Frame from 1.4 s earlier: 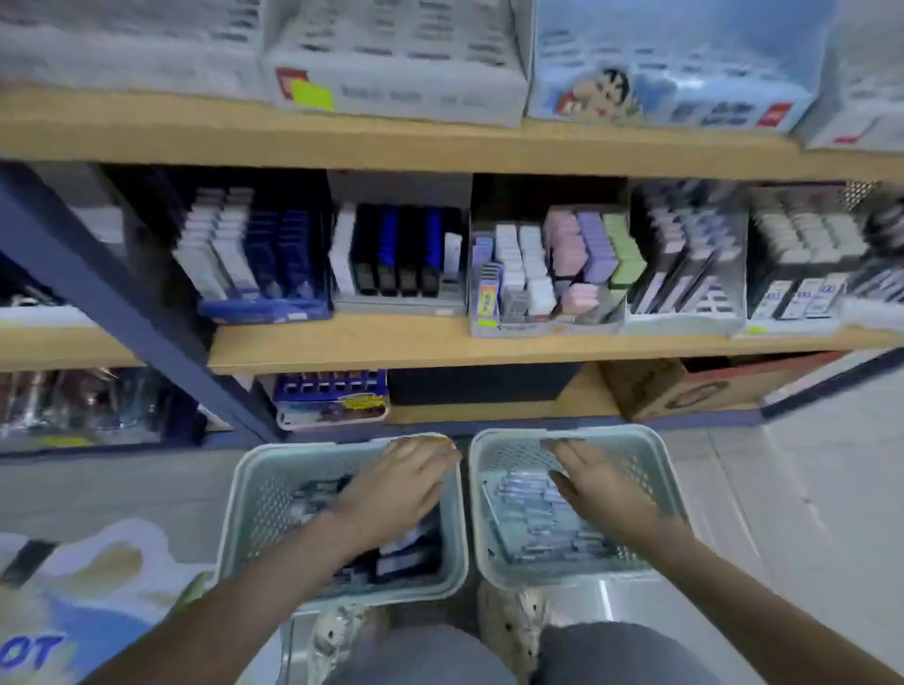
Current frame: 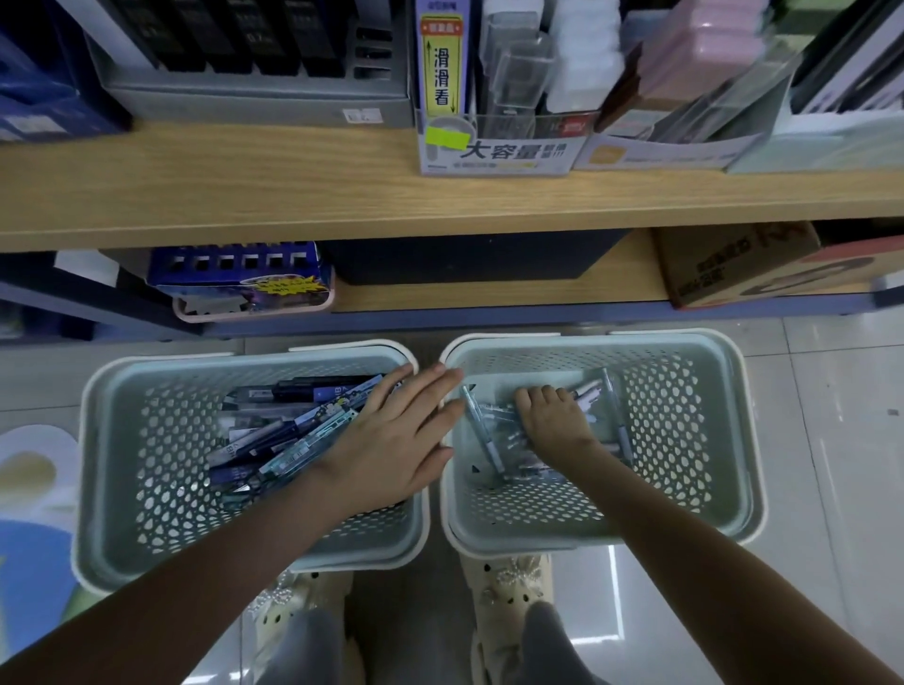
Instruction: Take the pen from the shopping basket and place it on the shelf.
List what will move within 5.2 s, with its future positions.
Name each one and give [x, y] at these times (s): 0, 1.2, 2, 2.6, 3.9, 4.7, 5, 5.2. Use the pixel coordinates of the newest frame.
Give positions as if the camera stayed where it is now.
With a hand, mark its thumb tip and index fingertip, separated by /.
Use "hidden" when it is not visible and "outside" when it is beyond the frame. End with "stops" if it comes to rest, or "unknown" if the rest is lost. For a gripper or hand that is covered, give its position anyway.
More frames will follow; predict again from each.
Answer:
bunch of pastel pens: [544, 421] [581, 370] [497, 362] [471, 334] hidden hidden hidden hidden
left hand: [451, 436]/[452, 398] [534, 475]/[498, 344] [503, 408]/[514, 331] [494, 396]/[503, 424] unknown
right hand: [535, 419]/[524, 387] [542, 399]/[553, 389] [448, 368]/[452, 370] [428, 296]/[427, 316] unknown

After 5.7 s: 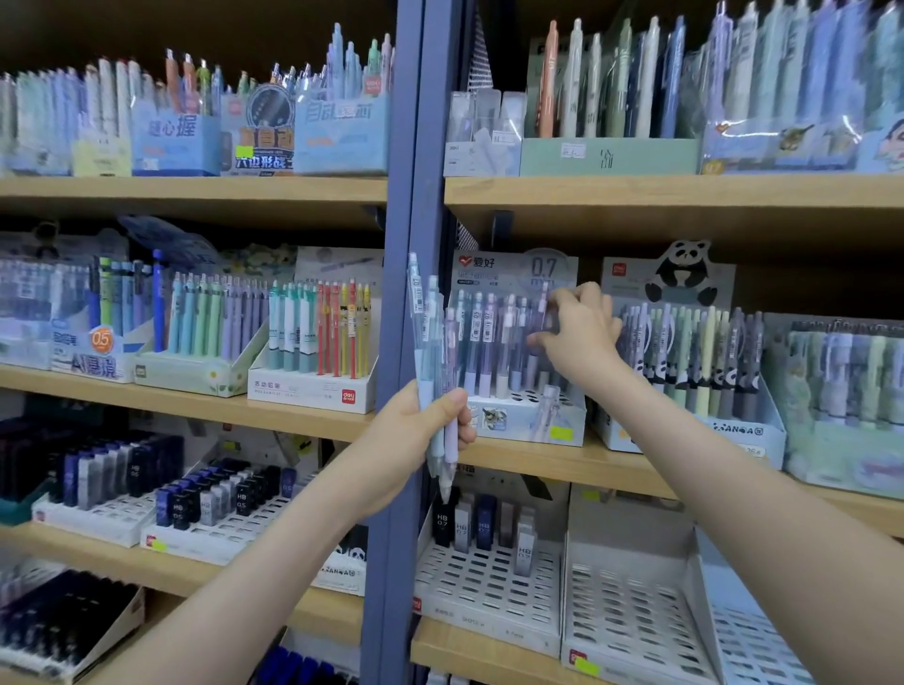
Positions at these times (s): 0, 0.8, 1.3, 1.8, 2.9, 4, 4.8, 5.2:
bunch of pastel pens: [436, 370] [451, 377] [446, 361] [453, 374] [447, 373] [480, 402] [423, 383] [431, 384]
lilac pen: [451, 388] [468, 398] [561, 320] [561, 332] [541, 338] hidden hidden hidden
pale grey-lilac pen: hidden hidden hidden hidden hidden [529, 398] [605, 316] [583, 333]
left hand: [461, 387]/[464, 409] [481, 400]/[483, 425] [473, 384]/[477, 398] [479, 397]/[485, 410] [474, 401]/[484, 422] [493, 443]/[499, 450] [443, 406]/[438, 441] [453, 401]/[450, 439]
right hand: [530, 329]/[546, 299] [526, 308]/[525, 280] [570, 303]/[563, 298] [569, 312]/[561, 312] [541, 337]/[537, 282] [535, 369]/[525, 363] [605, 303]/[598, 298] [584, 321]/[601, 266]

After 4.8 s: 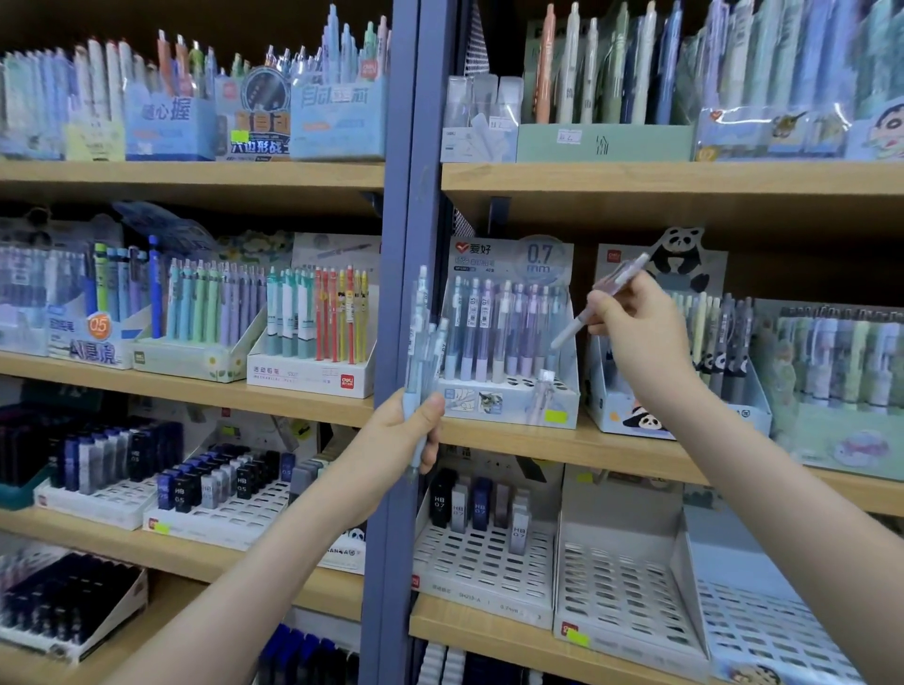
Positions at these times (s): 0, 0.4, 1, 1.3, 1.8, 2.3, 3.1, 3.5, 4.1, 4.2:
bunch of pastel pens: [421, 367] [429, 368] [430, 365] [432, 367] [470, 381] [429, 365] [427, 363] [427, 365] [438, 370] [450, 371]
pale grey-lilac pen: [599, 301] [578, 318] [559, 324] [556, 330] hidden hidden hidden hidden hidden hidden
light blue pen: hidden hidden hidden hidden hidden [592, 312] [569, 325] [559, 330] hidden hidden
left hand: [441, 390]/[436, 423] [451, 385]/[447, 421] [452, 385]/[451, 416] [454, 387]/[454, 421] [490, 405]/[495, 427] [453, 385]/[478, 390] [450, 385]/[472, 392] [449, 387]/[471, 394] [462, 394]/[485, 407] [475, 396]/[495, 411]
right hand: [599, 289]/[593, 284] [579, 307]/[596, 252] [560, 316]/[559, 266] [567, 330]/[559, 277] [475, 375]/[483, 381] [603, 295]/[597, 297] [572, 304]/[574, 303] [548, 317]/[554, 277] [512, 321]/[518, 293] [468, 361]/[467, 352]

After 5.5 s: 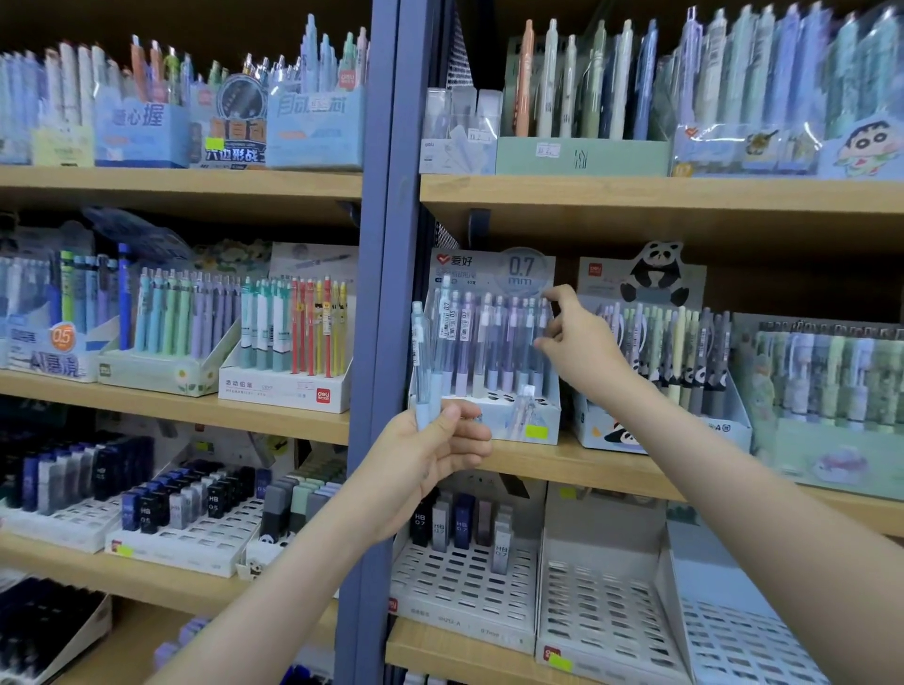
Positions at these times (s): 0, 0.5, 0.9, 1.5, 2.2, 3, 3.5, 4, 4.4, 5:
bunch of pastel pens: [429, 360] [451, 370] [409, 361] [423, 365] [435, 362] [536, 334] [515, 343] hidden hidden hidden
light blue pen: [441, 346] [476, 353] [533, 331] [504, 344] [511, 346] hidden hidden hidden hidden hidden
left hand: [456, 404]/[482, 414] [482, 417]/[503, 431] [444, 404]/[462, 415] [448, 409]/[464, 428] [460, 405]/[477, 425] [487, 420]/[489, 402] [481, 426]/[490, 400] [475, 441]/[493, 405] outside outside
right hand: [538, 335]/[541, 291] [465, 341]/[468, 342] [535, 312]/[530, 312] [497, 333]/[502, 343] [509, 335]/[511, 323] [530, 323]/[534, 330] [506, 354]/[517, 285] [523, 350]/[537, 284] outside outside

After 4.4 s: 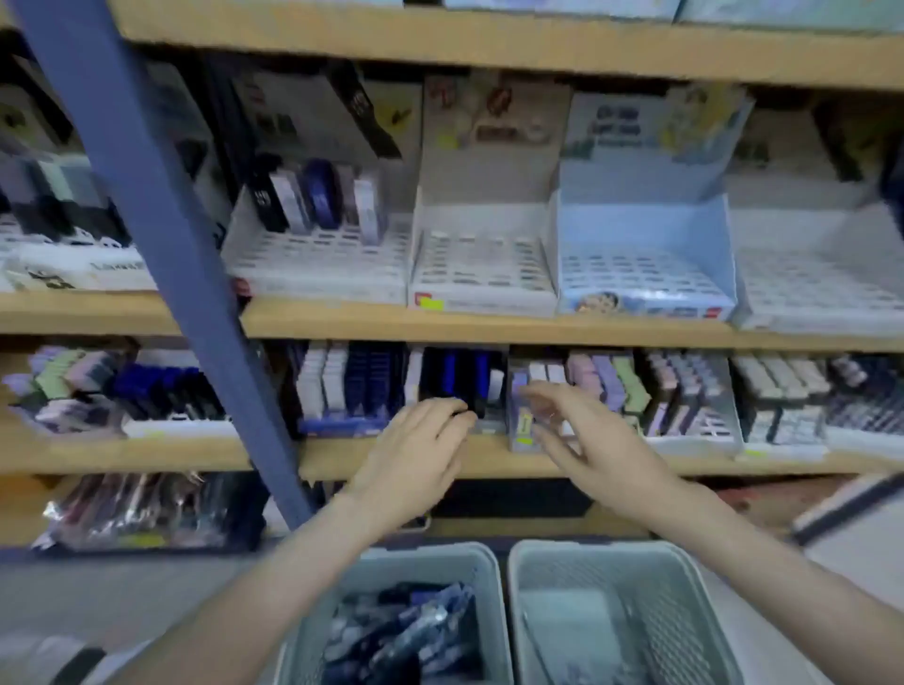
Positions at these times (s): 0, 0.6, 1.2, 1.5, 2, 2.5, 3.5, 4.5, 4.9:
bunch of lilac and blue pens: hidden outside [589, 662] [580, 672] [582, 667] [568, 601] [559, 608] [526, 590] [499, 586]
left hand: [458, 439]/[465, 418] [534, 664]/[531, 645] [536, 653]/[526, 642] [536, 654]/[526, 643] [537, 652]/[533, 639] [578, 634]/[581, 632] [575, 617]/[575, 615] [537, 601]/[540, 591] [510, 589]/[511, 579]
right hand: [528, 426]/[515, 391] outside [615, 681]/[571, 626] outside/[611, 682] outside/[596, 662] [559, 599]/[559, 588] [570, 566]/[555, 555] [553, 675]/[559, 624] [560, 677]/[539, 632]

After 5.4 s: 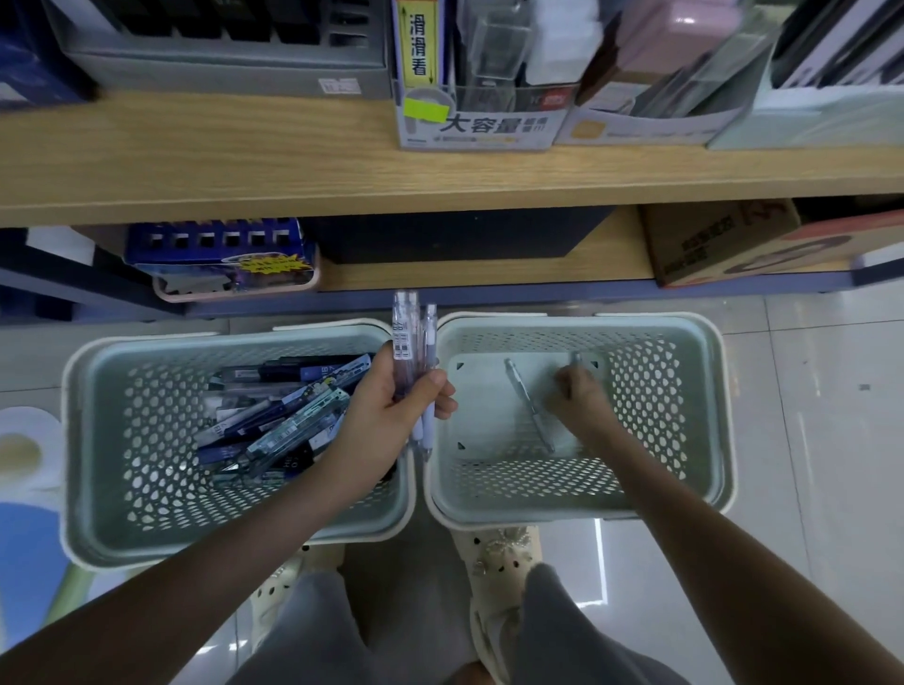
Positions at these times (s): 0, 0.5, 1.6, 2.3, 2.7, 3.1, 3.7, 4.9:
pale teal pen: [528, 404] [531, 402] [522, 360] hidden hidden hidden hidden hidden
periwinkle blue pen: [579, 379] [561, 381] [547, 423] hidden hidden hidden hidden hidden
right hand: [541, 406]/[559, 381] [522, 411]/[560, 366] [525, 375]/[520, 372] unknown

